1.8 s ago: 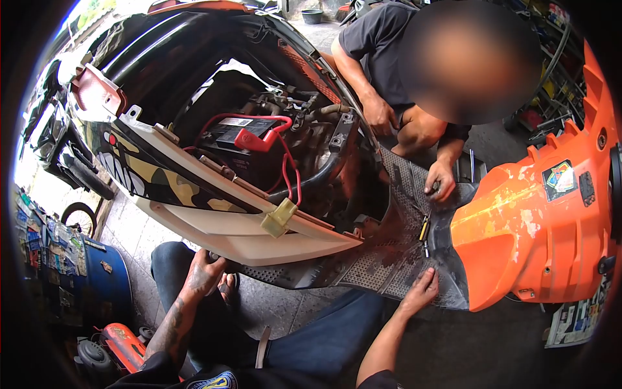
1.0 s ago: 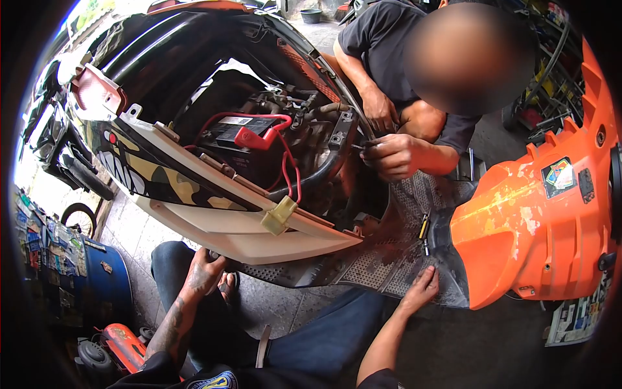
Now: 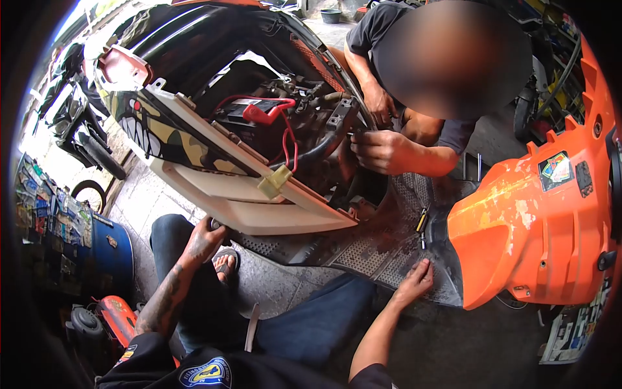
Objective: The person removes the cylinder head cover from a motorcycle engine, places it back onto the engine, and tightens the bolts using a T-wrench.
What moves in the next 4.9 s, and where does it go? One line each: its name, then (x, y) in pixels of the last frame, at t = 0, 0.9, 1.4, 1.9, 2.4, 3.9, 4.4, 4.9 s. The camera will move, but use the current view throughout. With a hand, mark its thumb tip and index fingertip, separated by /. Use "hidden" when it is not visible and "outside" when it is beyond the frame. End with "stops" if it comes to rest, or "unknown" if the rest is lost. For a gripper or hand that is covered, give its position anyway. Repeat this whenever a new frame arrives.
left hand: (225, 231)/(225, 221) (223, 236)/(228, 233) (224, 240)/(229, 233) (227, 242)/(229, 234) (222, 233)/(227, 217) (224, 230)/(226, 221) stops
right hand: (428, 259)/(416, 267) (430, 260)/(419, 267) (426, 256)/(415, 263) (419, 251)/(415, 257) (414, 249)/(414, 254) (438, 220)/(441, 213) (432, 224)/(433, 216) (426, 219)/(430, 212)

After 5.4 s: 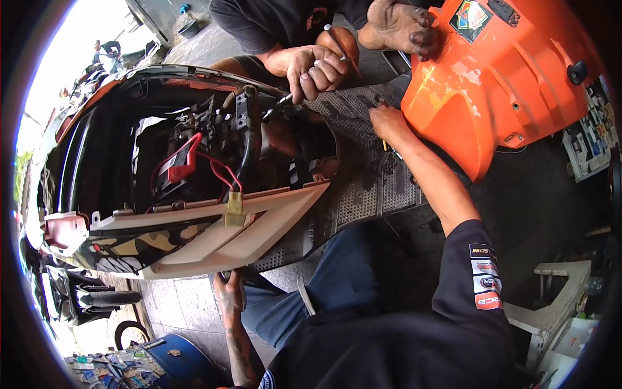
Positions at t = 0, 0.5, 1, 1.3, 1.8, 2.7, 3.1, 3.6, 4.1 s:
left hand: (235, 269)/(233, 265) (233, 272)/(226, 266) (230, 270)/(223, 263) (229, 270)/(223, 262) (227, 273)/(220, 266) (228, 272)/(222, 263) (228, 272)/(223, 266) (233, 270)/(230, 264) (239, 275)/(235, 266)
right hand: (381, 120)/(379, 119) (309, 126)/(312, 120) (308, 133)/(303, 126) (311, 134)/(306, 125) (309, 134)/(308, 127) (305, 131)/(305, 132) (301, 133)/(302, 133) (300, 131)/(303, 125) (295, 127)/(299, 128)

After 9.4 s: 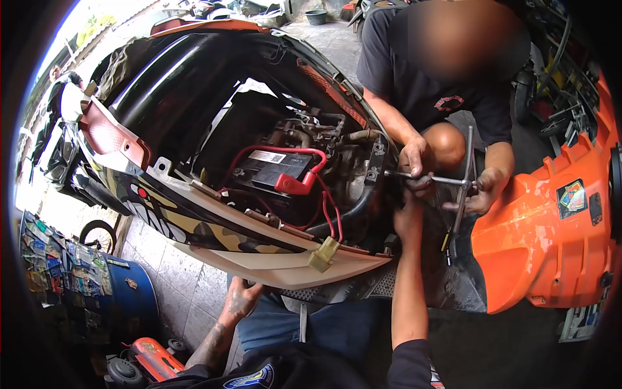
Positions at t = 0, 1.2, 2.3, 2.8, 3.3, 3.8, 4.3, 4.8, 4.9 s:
left hand: (260, 291)/(265, 280) (265, 283)/(263, 274) (261, 281)/(262, 273) (261, 276)/(259, 269) (257, 275)/(254, 266) (254, 278)/(253, 272) (262, 280)/(261, 270) stops
right hand: (390, 195)/(395, 186) (391, 193)/(395, 184) (399, 201)/(401, 196) (395, 203)/(398, 187) (396, 206)/(393, 194) (393, 200)/(397, 190) stops

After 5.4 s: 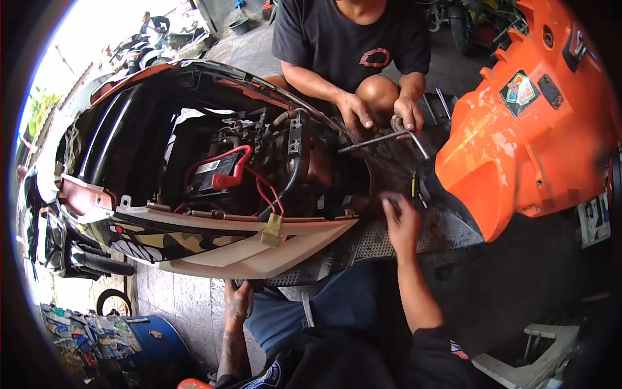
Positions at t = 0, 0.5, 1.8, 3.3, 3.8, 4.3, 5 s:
small black part: (396, 207) (405, 228) (404, 229) hidden (400, 228) (400, 228) hidden
right hand: (385, 200)/(384, 196) (402, 218)/(403, 216) stops

